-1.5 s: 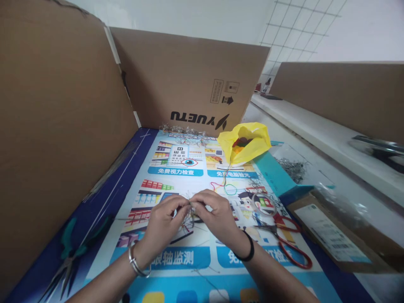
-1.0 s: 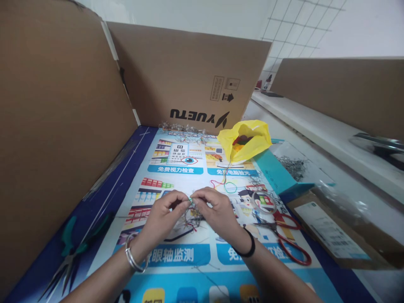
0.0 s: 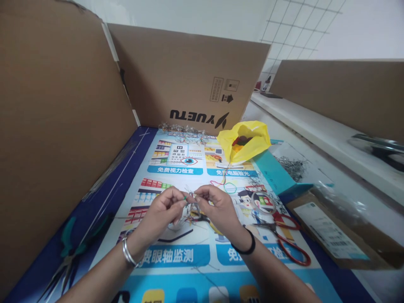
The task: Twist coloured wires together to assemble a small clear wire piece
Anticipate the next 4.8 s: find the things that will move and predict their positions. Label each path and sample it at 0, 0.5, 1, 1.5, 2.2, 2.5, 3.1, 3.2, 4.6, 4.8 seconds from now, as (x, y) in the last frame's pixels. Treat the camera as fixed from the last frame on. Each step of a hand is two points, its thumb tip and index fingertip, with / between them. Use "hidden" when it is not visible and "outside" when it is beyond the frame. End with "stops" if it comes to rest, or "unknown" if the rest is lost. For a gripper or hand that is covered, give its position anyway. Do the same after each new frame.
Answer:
silver wire piece with coloured ties: (193, 209) (193, 216) (190, 215) (188, 221) (186, 231) (187, 229) (185, 218) (186, 219) (185, 222) (190, 224)
left hand: (186, 200)/(182, 205) (185, 200)/(185, 204) (187, 200)/(185, 201) (188, 203)/(184, 206) (190, 216)/(187, 217) (190, 214)/(185, 216) (188, 206)/(185, 209) stops
right hand: (199, 199)/(194, 196) (196, 202)/(191, 199) (196, 203)/(192, 200) (195, 203)/(190, 205) (194, 214)/(182, 214) (193, 210)/(186, 212) (191, 213)/(191, 214) (193, 212)/(193, 218) (195, 208)/(190, 209) (195, 206)/(189, 205)

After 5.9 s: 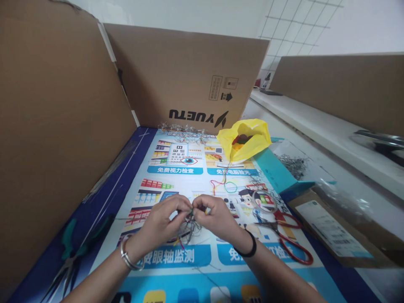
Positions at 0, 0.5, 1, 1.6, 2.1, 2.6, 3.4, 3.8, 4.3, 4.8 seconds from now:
silver wire piece with coloured ties: (189, 226) (189, 221) (189, 221) (191, 219) (186, 226) (184, 224) (186, 227) (186, 230) (184, 226) (185, 221)
left hand: (186, 211)/(189, 215) (184, 206)/(185, 209) (184, 203)/(186, 207) (185, 206)/(184, 215) (184, 203)/(185, 211) (184, 202)/(184, 211) (177, 208)/(173, 215) (185, 211)/(181, 218) (184, 201)/(183, 212) (187, 206)/(187, 207)
right hand: (197, 212)/(193, 214) (201, 211)/(195, 213) (198, 213)/(197, 215) (196, 205)/(197, 206) (195, 212)/(193, 212) (191, 212)/(191, 204) (192, 209)/(191, 210) (192, 216)/(191, 216) (194, 210)/(195, 214) (193, 207)/(193, 211)

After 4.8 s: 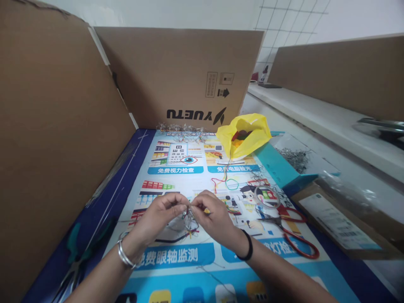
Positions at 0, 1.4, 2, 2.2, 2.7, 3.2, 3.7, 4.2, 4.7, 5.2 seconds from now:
left hand: (187, 206)/(187, 206) (185, 211)/(182, 215) (187, 211)/(184, 212) (186, 210)/(183, 212) (185, 207)/(184, 210) (184, 208)/(183, 211) (185, 209)/(183, 213) (184, 210)/(187, 210) (183, 214)/(184, 212) (182, 212)/(183, 207)
right hand: (194, 206)/(194, 210) (191, 208)/(185, 208) (191, 207)/(188, 212) (192, 207)/(189, 212) (191, 212)/(190, 217) (188, 209)/(191, 214) (186, 215)/(191, 215) (191, 214)/(191, 212) (191, 215)/(190, 213) (190, 216)/(187, 212)

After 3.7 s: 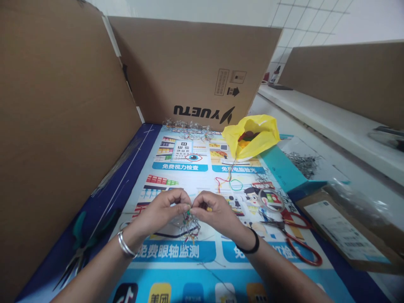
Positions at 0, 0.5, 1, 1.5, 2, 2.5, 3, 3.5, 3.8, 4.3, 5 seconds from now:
silver wire piece with coloured ties: (189, 223) (192, 221) (192, 224) (190, 224) (189, 219) (187, 219) (188, 214) (194, 213) (200, 206) (200, 212) (189, 200)
left hand: (190, 206)/(188, 209) (189, 207)/(192, 207) (187, 211)/(189, 208) (187, 209)/(188, 204) (182, 206)/(185, 203) (181, 202)/(184, 201) (182, 197)/(182, 197) (187, 199)/(185, 198) (185, 196)/(186, 198) (199, 213)/(199, 208) (191, 201)/(189, 199)
right hand: (191, 211)/(196, 212) (196, 211)/(196, 210) (196, 212)/(195, 210) (195, 213)/(192, 209) (195, 205)/(198, 213) (192, 211)/(195, 218) (195, 208)/(195, 209) (199, 210)/(200, 212) (211, 202)/(212, 201) (209, 206)/(209, 203) (194, 208)/(195, 189)

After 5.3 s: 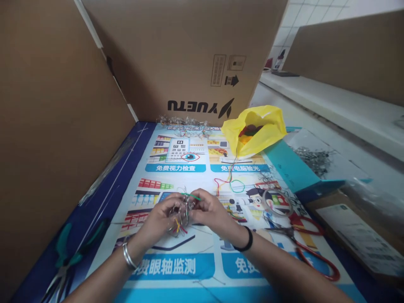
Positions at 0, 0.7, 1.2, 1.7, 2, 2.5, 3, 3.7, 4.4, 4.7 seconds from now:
silver wire piece with coloured ties: (184, 212) (185, 207) (188, 204) (190, 202) (192, 198) (194, 206) (194, 201) (193, 203) (196, 206) (196, 208)
left hand: (186, 213)/(185, 213) (183, 208)/(182, 211) (179, 201)/(174, 203) (182, 204)/(176, 193) (181, 203)/(174, 191) (193, 216)/(188, 205) (175, 201)/(181, 195) (170, 203)/(178, 195) (176, 207)/(185, 198) (185, 212)/(190, 201)
right hand: (189, 214)/(189, 201) (191, 206)/(192, 195) (200, 190)/(207, 198) (202, 189)/(210, 196) (203, 190)/(206, 191) (201, 196)/(205, 198) (205, 192)/(214, 195) (202, 196)/(216, 194) (204, 196)/(214, 194) (200, 198)/(210, 196)

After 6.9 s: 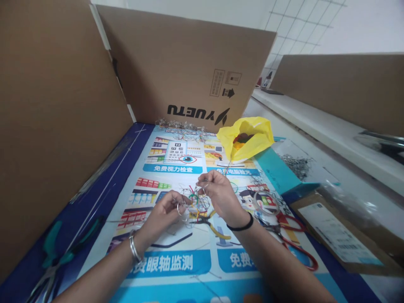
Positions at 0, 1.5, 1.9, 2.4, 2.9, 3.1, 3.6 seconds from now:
left hand: (185, 207)/(182, 205) (180, 200)/(172, 202) (182, 202)/(175, 203) (187, 203)/(184, 189) (179, 197)/(175, 202) (178, 196)/(176, 199) (177, 195)/(175, 197)

